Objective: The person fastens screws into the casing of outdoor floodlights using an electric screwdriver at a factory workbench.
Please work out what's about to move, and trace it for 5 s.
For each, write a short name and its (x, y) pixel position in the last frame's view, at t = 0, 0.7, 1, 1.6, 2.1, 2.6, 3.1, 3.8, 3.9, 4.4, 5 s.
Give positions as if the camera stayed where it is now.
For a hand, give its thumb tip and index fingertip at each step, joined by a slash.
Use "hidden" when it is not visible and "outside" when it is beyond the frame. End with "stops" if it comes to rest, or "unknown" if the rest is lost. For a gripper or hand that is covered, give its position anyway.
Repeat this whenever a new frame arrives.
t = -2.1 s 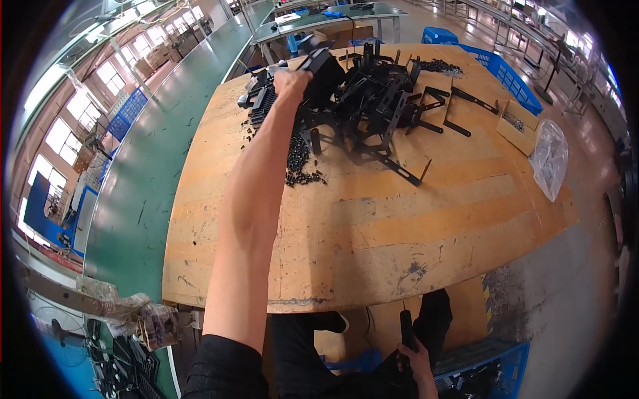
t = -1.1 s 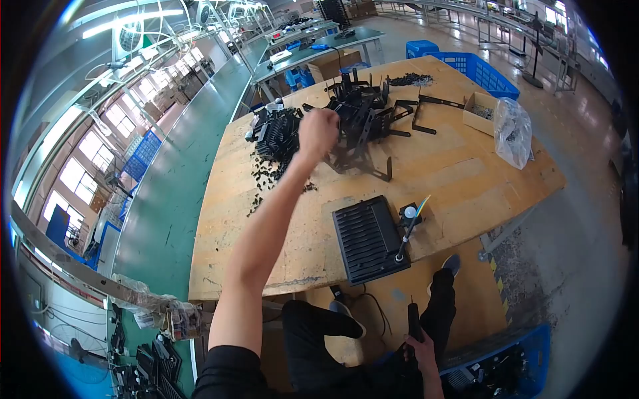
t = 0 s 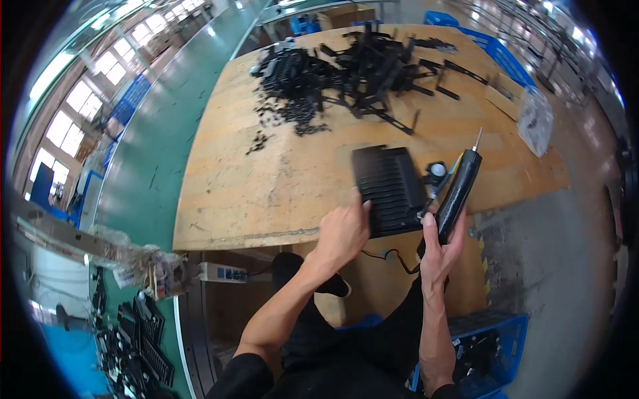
black electric screwdriver: (455, 198) (394, 299) (351, 289) (325, 290) (311, 289) (322, 293) (362, 258) (402, 299) (406, 296) (401, 285) (392, 280)
black U-shaped mounting bracket: (356, 190) (360, 181) (360, 181) (360, 181) (360, 181) (360, 181) (360, 181) (360, 181) (360, 181) (356, 180) (344, 167)
small black screw: hidden hidden (245, 148) (272, 236) (260, 239) (264, 238) (346, 196) (399, 235) (402, 228) (395, 220) (380, 212)
left hand: (364, 206)/(357, 197) (258, 150)/(261, 148) (242, 151)/(243, 143) (268, 224)/(275, 228) (254, 231)/(262, 238) (262, 233)/(269, 240) (253, 121)/(260, 116) (334, 129)/(335, 123) (365, 134)/(365, 130) (376, 136)/(376, 134) (370, 206)/(375, 202)
right hand: (430, 217)/(457, 193) (382, 332)/(397, 296) (346, 327)/(360, 278) (327, 329)/(335, 279) (313, 318)/(314, 279) (324, 331)/(325, 281) (353, 296)/(370, 248) (383, 330)/(409, 294) (389, 327)/(413, 290) (388, 318)/(406, 282) (378, 316)/(400, 276)

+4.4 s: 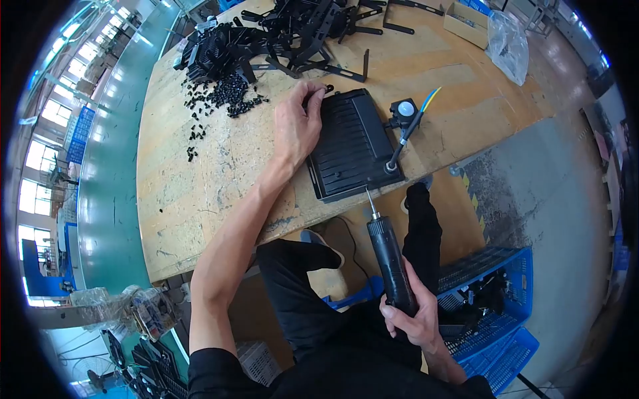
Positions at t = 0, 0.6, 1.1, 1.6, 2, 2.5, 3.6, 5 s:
black electric screwdriver: (392, 265) (380, 264) (377, 257) (395, 262) (397, 262) (397, 258) (413, 281) (291, 320)
black floodlight with motion sensor: (352, 145) (352, 145) (352, 145) (352, 145) (356, 148) (355, 147) (323, 151) (319, 151)
black U-shaped mounting bracket: (309, 152) (288, 142) (294, 152) (315, 149) (316, 156) (316, 157) (359, 145) (360, 140)
small black screw: (367, 190) (347, 185) (346, 179) (373, 184) (371, 181) (370, 181) hidden hidden
left hand: (320, 93)/(319, 90) (331, 184)/(335, 177) (289, 96)/(288, 83) (325, 94)/(321, 84) (370, 124)/(373, 103) (370, 123)/(371, 104) (287, 164)/(275, 168) (223, 280)/(230, 272)
right hand: (387, 310)/(398, 258) (375, 310)/(389, 256) (370, 299)/(388, 249) (384, 302)/(401, 255) (400, 303)/(400, 258) (398, 297)/(398, 253) (402, 322)/(415, 271) (305, 356)/(293, 305)

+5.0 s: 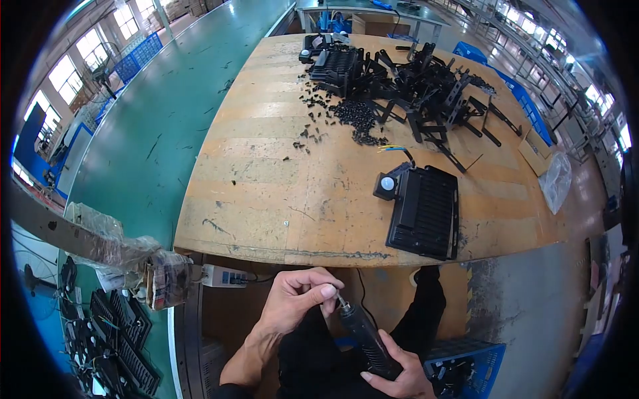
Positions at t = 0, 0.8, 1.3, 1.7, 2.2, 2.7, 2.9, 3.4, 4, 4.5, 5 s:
black electric screwdriver: (367, 341) (371, 326) (408, 284) (422, 278) (431, 302) (424, 333) (422, 322) (449, 317) (457, 324) (469, 348) (475, 300)
black floodlight with motion sensor: (424, 211) (424, 211) (424, 211) (424, 211) (424, 211) (424, 211) (426, 212) (449, 208) (442, 210) stops
black U-shaped mounting bracket: (456, 217) (456, 217) (456, 217) (456, 217) (456, 217) (456, 217) (456, 222) (474, 211) (469, 210) stops
small black screw: (337, 294) (348, 279) (402, 221) (423, 211) (431, 236) (420, 273) (416, 258) (449, 257) hidden hidden hidden
left hand: (330, 289)/(340, 284) (349, 274)/(346, 277) (289, 116)/(293, 111) (306, 104)/(305, 102) (303, 105)/(299, 102) (373, 218)/(385, 211) (402, 241)/(406, 237) (452, 243)/(458, 238) (403, 218)/(407, 216) (381, 239)/(389, 225) (365, 308)/(363, 304)
right hand: (366, 375)/(380, 327) (367, 349)/(384, 316) (390, 323)/(418, 277) (400, 306)/(427, 265) (412, 329)/(441, 291) (410, 361)/(430, 327) (411, 352)/(427, 316) (442, 349)/(450, 312) (445, 352)/(457, 319) (461, 358)/(473, 342) (475, 299)/(472, 296)

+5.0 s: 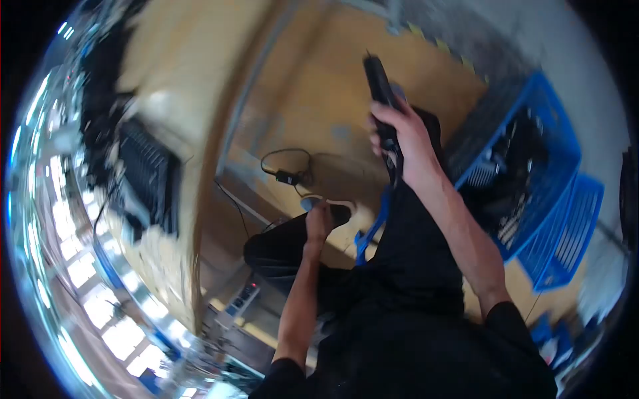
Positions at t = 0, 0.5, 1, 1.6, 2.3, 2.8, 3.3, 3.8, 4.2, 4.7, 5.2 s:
black electric screwdriver: (382, 103) (442, 101) (446, 89) (423, 221) (277, 359) (286, 352) (282, 360) (268, 337) (291, 271) (261, 260) (252, 260)
small black screw: hidden hidden hidden hidden (199, 339) (203, 346) (198, 348) (203, 297) (210, 211) (182, 205) (176, 205)
left hand: (329, 207)/(328, 203) (323, 190)/(322, 190) (328, 189)/(322, 189) (326, 205)/(335, 215) (188, 334)/(203, 339) (191, 342)/(202, 342) (187, 344)/(199, 344) (170, 324)/(179, 312) (161, 256)/(155, 248) (145, 230)/(139, 225) (152, 228)/(148, 220)
right hand: (374, 107)/(374, 100) (443, 103)/(439, 109) (443, 91)/(446, 103) (423, 279)/(427, 205) (311, 383)/(275, 360) (327, 377)/(290, 356) (317, 379)/(275, 365) (300, 365)/(268, 333) (313, 319)/(306, 261) (287, 311)/(274, 247) (279, 310)/(266, 244)

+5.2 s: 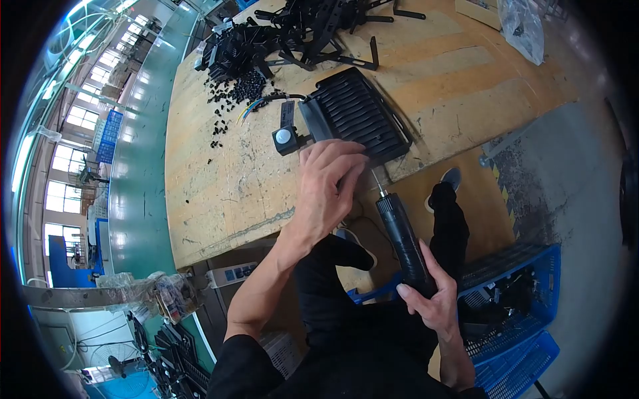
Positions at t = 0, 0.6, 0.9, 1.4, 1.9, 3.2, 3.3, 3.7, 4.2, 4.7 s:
black electric screwdriver: (403, 244) (406, 237) (404, 242) (396, 244) (391, 243) (408, 262) (406, 263) (410, 261) (407, 252) hidden
black floodlight with motion sensor: (355, 118) (358, 133) (356, 133) (359, 129) (361, 126) (176, 392) (178, 384) (191, 379) (191, 379) hidden
black floodlight with sensor and white tag: (230, 50) (230, 50) (230, 50) (230, 50) (230, 50) (230, 50) (230, 50) (230, 50) (230, 50) (214, 52)
left hand: (357, 164)/(362, 157) (383, 93)/(363, 75) (375, 93)/(360, 76) (376, 94)/(360, 76) (379, 93)/(358, 79) outside (166, 389)/(151, 382) (160, 366)/(151, 355) (194, 87)/(194, 85) (192, 49)/(186, 54)
right hand: (400, 288)/(418, 241) (404, 278)/(420, 229) (399, 282)/(417, 235) (387, 286)/(405, 241) (405, 288)/(392, 248) (397, 266)/(399, 255) (399, 266)/(398, 256) (407, 273)/(407, 260) (400, 261)/(407, 249) (398, 242)/(408, 228)

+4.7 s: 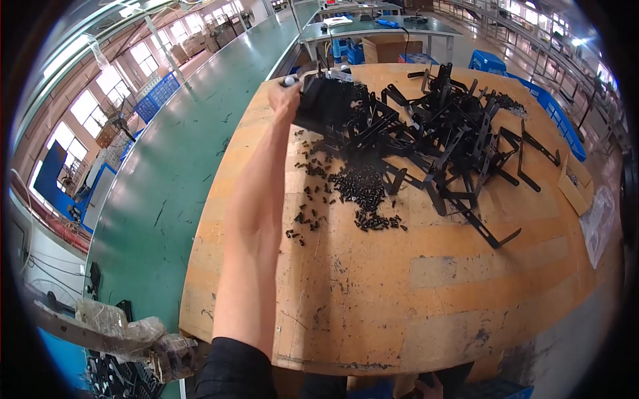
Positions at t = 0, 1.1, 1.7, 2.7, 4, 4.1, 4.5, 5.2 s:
black electric screwdriver: hidden (434, 383) (463, 392) (526, 371) (416, 386) stops
black floodlight with sensor and white tag: (324, 103) (464, 311) (454, 299) (464, 299) (468, 313) stops
bunch of small black screws: (360, 187) (360, 187) (360, 187) (360, 187) (363, 192) (368, 196) (386, 223) (387, 237)
left hand: (303, 83)/(291, 84) (534, 309)/(539, 273) (469, 125)/(460, 115) (451, 338)/(438, 315) (378, 193)/(350, 166) (386, 208)/(361, 174) (403, 254)/(399, 217) (315, 247)/(318, 218)
right hand: (419, 379)/(429, 366) (426, 395)/(433, 379) outside/(458, 388) (488, 393)/(513, 369) outside/(413, 386) stops

